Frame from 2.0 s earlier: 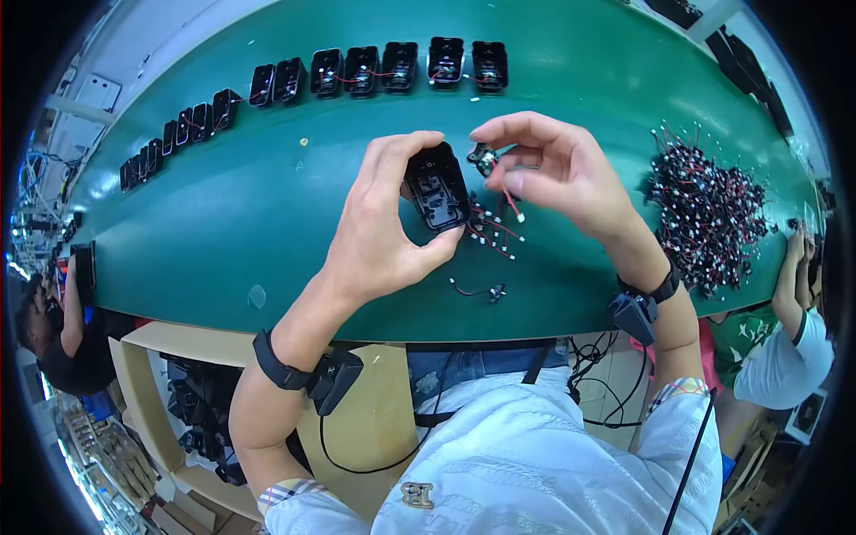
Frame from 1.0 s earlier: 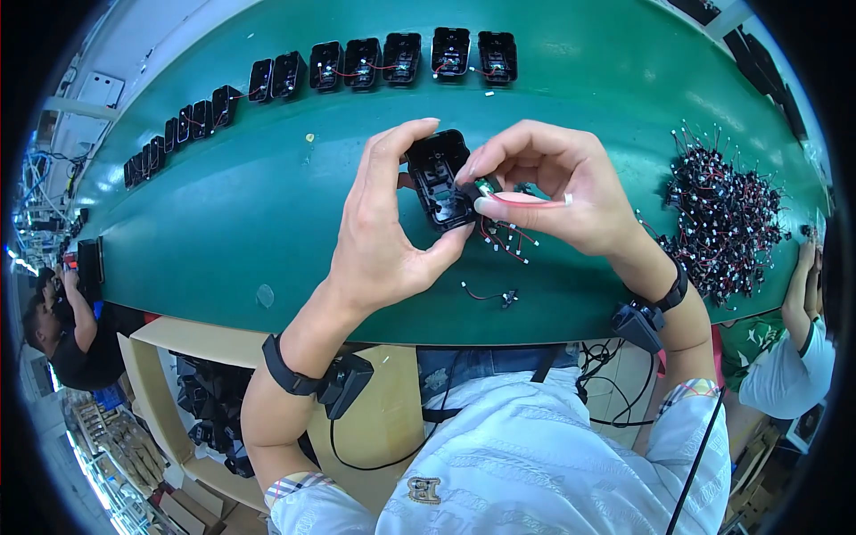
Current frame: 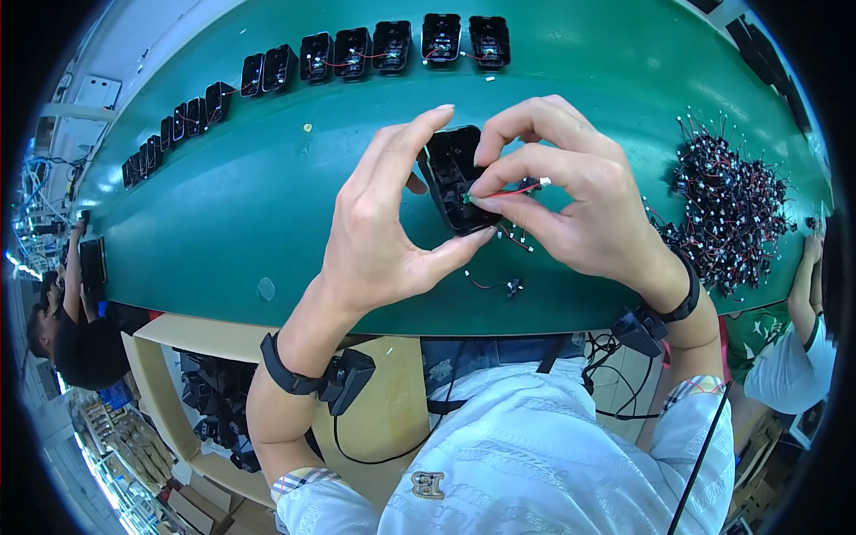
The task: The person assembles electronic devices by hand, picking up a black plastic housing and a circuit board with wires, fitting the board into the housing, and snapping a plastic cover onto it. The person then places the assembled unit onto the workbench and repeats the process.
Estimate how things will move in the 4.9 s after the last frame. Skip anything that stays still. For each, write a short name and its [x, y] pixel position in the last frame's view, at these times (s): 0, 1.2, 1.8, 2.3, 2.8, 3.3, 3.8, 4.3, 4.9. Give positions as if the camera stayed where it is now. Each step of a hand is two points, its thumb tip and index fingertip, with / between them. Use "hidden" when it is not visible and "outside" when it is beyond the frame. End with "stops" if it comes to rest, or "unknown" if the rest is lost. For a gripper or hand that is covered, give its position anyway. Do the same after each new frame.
black plastic housing: [457, 179] [441, 215] [402, 272] [535, 32] [520, 46] stops
black plastic housing: hidden hidden hidden hidden [218, 365] [200, 367] [487, 191] [483, 173] [469, 162]
small circuit board with wires: hidden hidden hidden [529, 172] [529, 172] [542, 164] [561, 108] [511, 150] [482, 191]
left hand: [471, 227]/[453, 110] [485, 247]/[425, 149] [475, 202]/[447, 111] [201, 352]/[183, 343] [233, 360]/[202, 352] [194, 369]/[187, 364] [485, 231]/[467, 157] [506, 221]/[463, 119] [479, 212]/[462, 103]
right hand: [495, 204]/[489, 190] [503, 246]/[474, 212] [505, 167]/[472, 181] [524, 54]/[534, 40] [544, 73]/[536, 38] [559, 173]/[554, 157] [550, 118]/[531, 96] [541, 154]/[532, 136] [506, 194]/[502, 182]

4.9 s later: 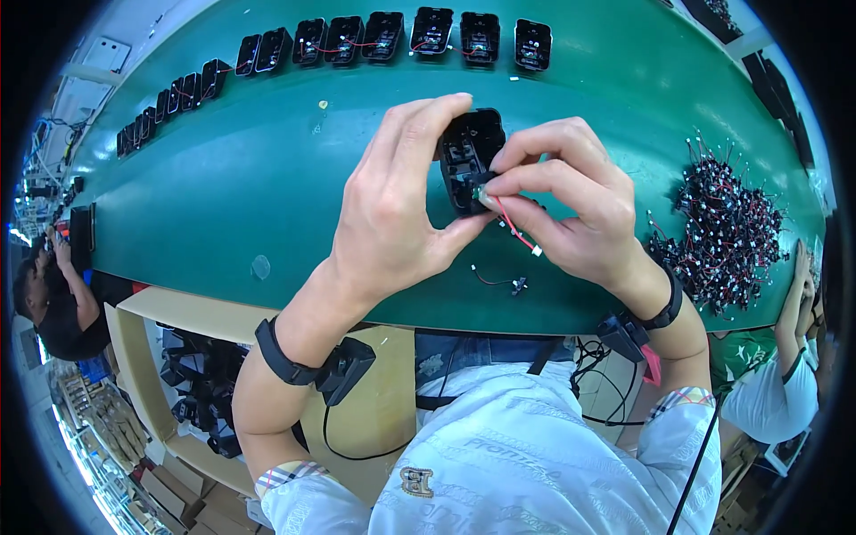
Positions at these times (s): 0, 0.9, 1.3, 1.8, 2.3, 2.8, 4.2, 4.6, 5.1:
black plastic housing: [471, 160] [469, 192] [463, 223] [531, 139] [500, 168] [521, 195] [556, 29] stops
black plastic housing: hidden hidden hidden hidden hidden hidden [192, 325] [152, 349] [469, 207]
small circuit board with wires: [480, 189] [473, 212] hidden hidden hidden hidden hidden hidden hidden
small circuit board with wires: [519, 284] [519, 284] [519, 284] [519, 284] [519, 284] [519, 284] [519, 284] [529, 272] [533, 213]
left hand: [476, 211]/[470, 100] [478, 241]/[491, 132] [503, 288]/[481, 150] [505, 217]/[480, 102] [507, 228]/[522, 155] [521, 247]/[538, 174] [207, 320]/[184, 310] [143, 330]/[143, 328] [428, 129]/[488, 167]
right hand: [505, 196]/[503, 184] [506, 244]/[484, 212] [512, 281]/[498, 250] [629, 173]/[559, 151] [557, 177]/[504, 148] [586, 196]/[514, 179] [542, 229]/[536, 204] [522, 280]/[521, 263] [537, 236]/[545, 217]

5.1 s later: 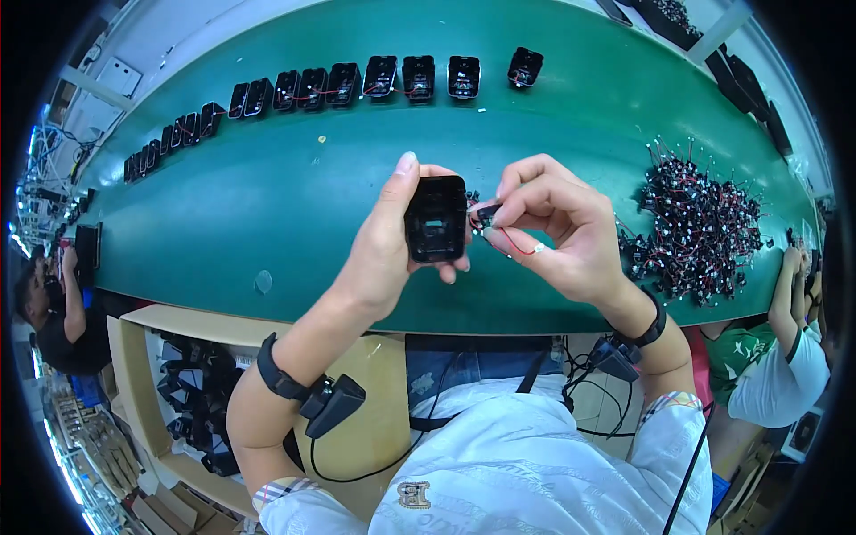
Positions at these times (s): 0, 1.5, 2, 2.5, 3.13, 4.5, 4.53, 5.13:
black plastic housing: [436, 218] [462, 245] [505, 248] [520, 197] [526, 223] [533, 67] stops
black plastic housing: hidden hidden hidden hidden hidden [172, 372] [171, 373] [304, 261]
small circuit board with wires: [488, 214] [463, 249] hidden hidden hidden hidden hidden hidden
small circuit board with wires: hidden hidden hidden hidden hidden [501, 215] [501, 215] [537, 166]
left hand: [396, 152]/[452, 185] [445, 187]/[456, 205] [483, 204]/[482, 232] [441, 169]/[451, 211] [456, 195]/[452, 187] [184, 366]/[178, 369] [181, 370]/[176, 376] [234, 185]/[324, 225]
right hand: [497, 238]/[501, 219] [477, 250]/[481, 247] [486, 266]/[481, 227] [490, 251]/[482, 196] [507, 271]/[477, 210] [540, 146]/[528, 121] [530, 179]/[514, 157] [540, 151]/[517, 151]

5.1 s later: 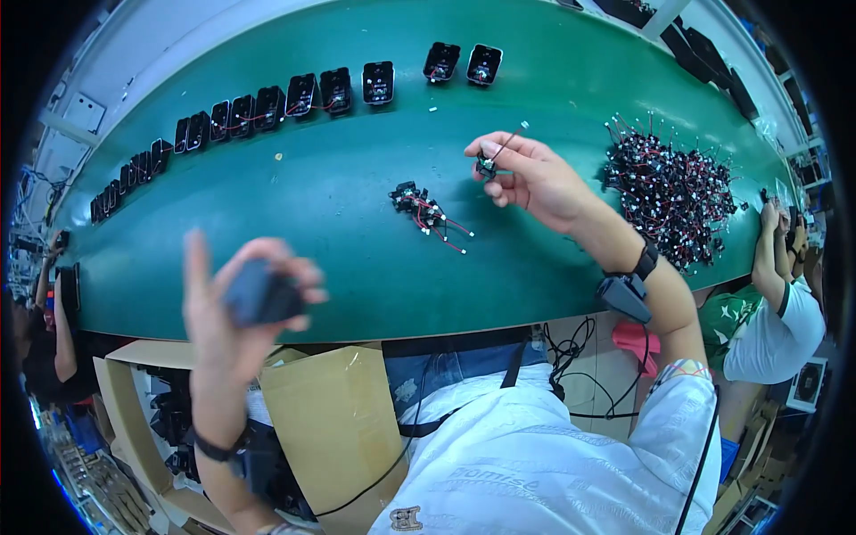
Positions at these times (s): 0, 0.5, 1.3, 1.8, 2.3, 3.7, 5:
black plastic housing: [263, 294] [328, 282] [436, 262] [414, 247] [430, 250] [440, 267] [434, 253]
small circuit board with wires: [486, 166] [453, 174] [460, 216] [449, 247] [448, 256] [429, 284] hidden
left hand: [190, 230]/[278, 257] [517, 332]/[526, 286] [416, 243]/[413, 235] [409, 226]/[436, 247] [426, 262]/[433, 227] [436, 273]/[432, 206] [455, 289]/[427, 232]
right hand: [486, 150]/[464, 153] [454, 168]/[441, 160] [465, 213]/[454, 204] [461, 255]/[464, 240] [458, 259]/[459, 244] [443, 284]/[450, 274] [467, 272]/[458, 273]

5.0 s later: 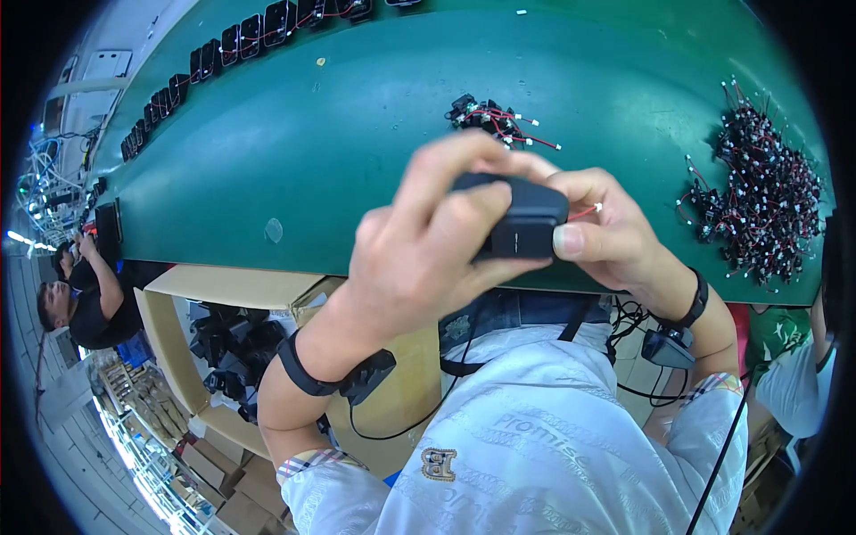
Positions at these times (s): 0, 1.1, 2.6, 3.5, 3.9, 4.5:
black plastic housing: [515, 218] outside outside stops
black plastic housing: hidden hidden [461, 118] [479, 114] [465, 117] [512, 159]
small circuit board with wires: hidden hidden [510, 124] [527, 120] [522, 122] [557, 128]
left hand: [529, 249]/[506, 180] [279, 318]/[244, 302] [504, 146]/[496, 103] [507, 129]/[511, 92] [506, 135]/[501, 109] [531, 172]/[548, 84]
right hand: [552, 242]/[538, 237] [584, 1]/outside [533, 130]/[549, 139] [539, 136]/[517, 115] [543, 134]/[537, 110] [568, 135]/[576, 118]

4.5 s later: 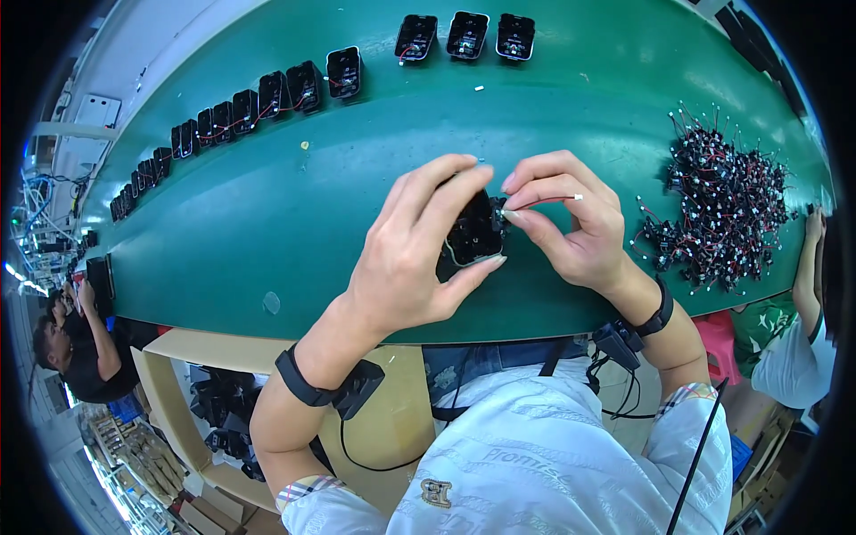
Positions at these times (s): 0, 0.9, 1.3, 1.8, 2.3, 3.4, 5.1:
black plastic housing: [473, 227] [490, 235] [485, 235] [460, 236] [495, 235] [509, 55] [509, 55]
black plastic housing: hidden hidden hidden hidden hidden [271, 391] [470, 244]
left hand: [483, 250]/[488, 177] [500, 278]/[488, 162] [506, 281]/[500, 154] [389, 210]/[475, 139] [434, 158]/[484, 175] [280, 390]/[251, 376] [484, 298]/[472, 188]
right hand: [511, 215]/[515, 201] [505, 218]/[509, 208] [497, 225]/[508, 216] [525, 271]/[497, 201] [532, 300]/[528, 263] [543, 65]/[548, 40] [514, 248]/[512, 243]

